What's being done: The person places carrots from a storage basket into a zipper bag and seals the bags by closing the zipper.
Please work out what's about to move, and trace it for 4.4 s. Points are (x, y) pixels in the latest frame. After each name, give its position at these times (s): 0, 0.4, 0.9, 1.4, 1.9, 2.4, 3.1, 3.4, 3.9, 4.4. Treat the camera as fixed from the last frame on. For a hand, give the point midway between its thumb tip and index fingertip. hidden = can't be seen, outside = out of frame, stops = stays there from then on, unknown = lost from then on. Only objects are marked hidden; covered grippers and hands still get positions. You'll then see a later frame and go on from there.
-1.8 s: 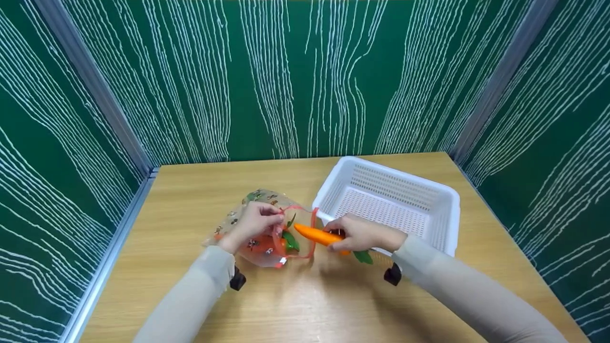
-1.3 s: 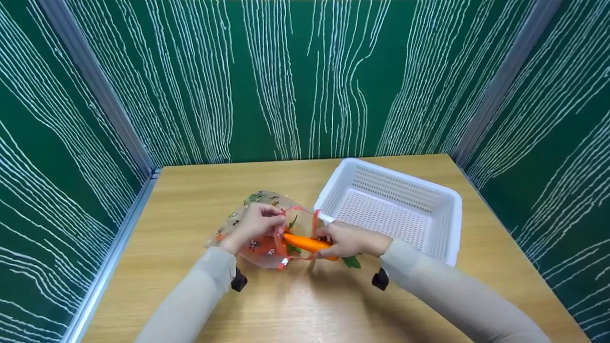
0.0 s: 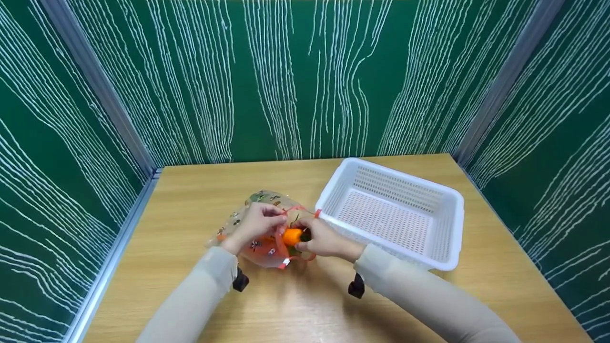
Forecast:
orange carrot with green leaves: (291, 236) (290, 236) (290, 236) (284, 237) (278, 235) (279, 233) (277, 230) (275, 229) (273, 224) (275, 214)
left hand: (299, 215) (299, 214) (298, 214) (299, 215) (297, 214) (296, 214) (289, 210) (287, 209) stops
right hand: (305, 236) (307, 236) (313, 235) (303, 237) (299, 234) (314, 225) (320, 216) (314, 218) (310, 212) (314, 201)

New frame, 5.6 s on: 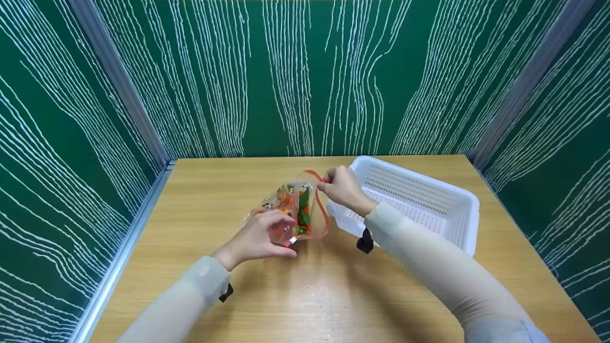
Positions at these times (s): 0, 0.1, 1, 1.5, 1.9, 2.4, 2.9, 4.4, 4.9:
orange carrot with green leaves: (298, 203) (298, 203) (306, 195) (304, 201) (304, 209) (306, 212) (306, 212) (301, 215) hidden
clear printed zipper bag with red zip: (291, 211) (291, 211) (298, 195) (287, 190) (287, 193) (290, 195) (288, 194) (284, 198) (282, 199)
left hand: (309, 237) (310, 239) (283, 209) (259, 183) (253, 174) (252, 171) stops
right hand: (333, 186) (333, 186) (346, 173) (349, 166) (349, 167) (350, 167) (334, 161) (272, 164) (258, 166)

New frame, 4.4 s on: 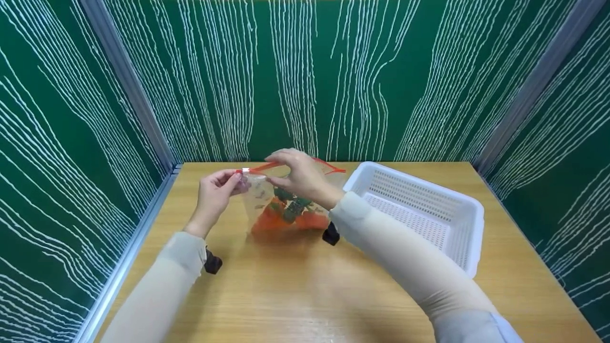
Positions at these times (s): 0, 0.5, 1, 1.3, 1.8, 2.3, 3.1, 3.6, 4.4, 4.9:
right hand: (277, 168) (263, 169) (262, 173) (262, 175) (261, 173) (270, 170) (269, 175) (272, 172) (290, 169) (303, 169)

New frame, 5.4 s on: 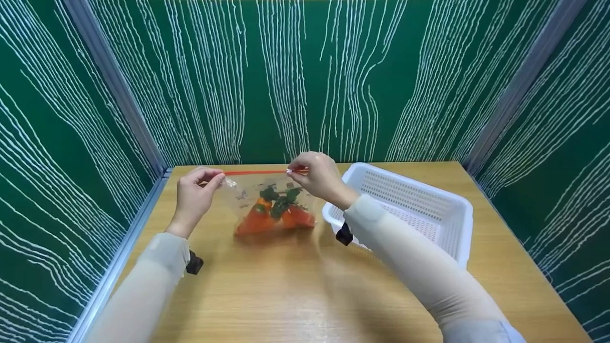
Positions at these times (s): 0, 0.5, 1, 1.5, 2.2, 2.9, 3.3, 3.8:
clear printed zipper bag with red zip: (274, 202) (276, 203) (277, 203) (276, 203) (273, 206) (272, 217) (272, 222) (278, 226)
left hand: (236, 172) (235, 172) (235, 172) (235, 171) (233, 174) (239, 194) (243, 202) (247, 223)
right hand: (300, 170) (311, 169) (323, 170) (332, 171) (323, 184) (315, 209) (317, 217) (322, 234)

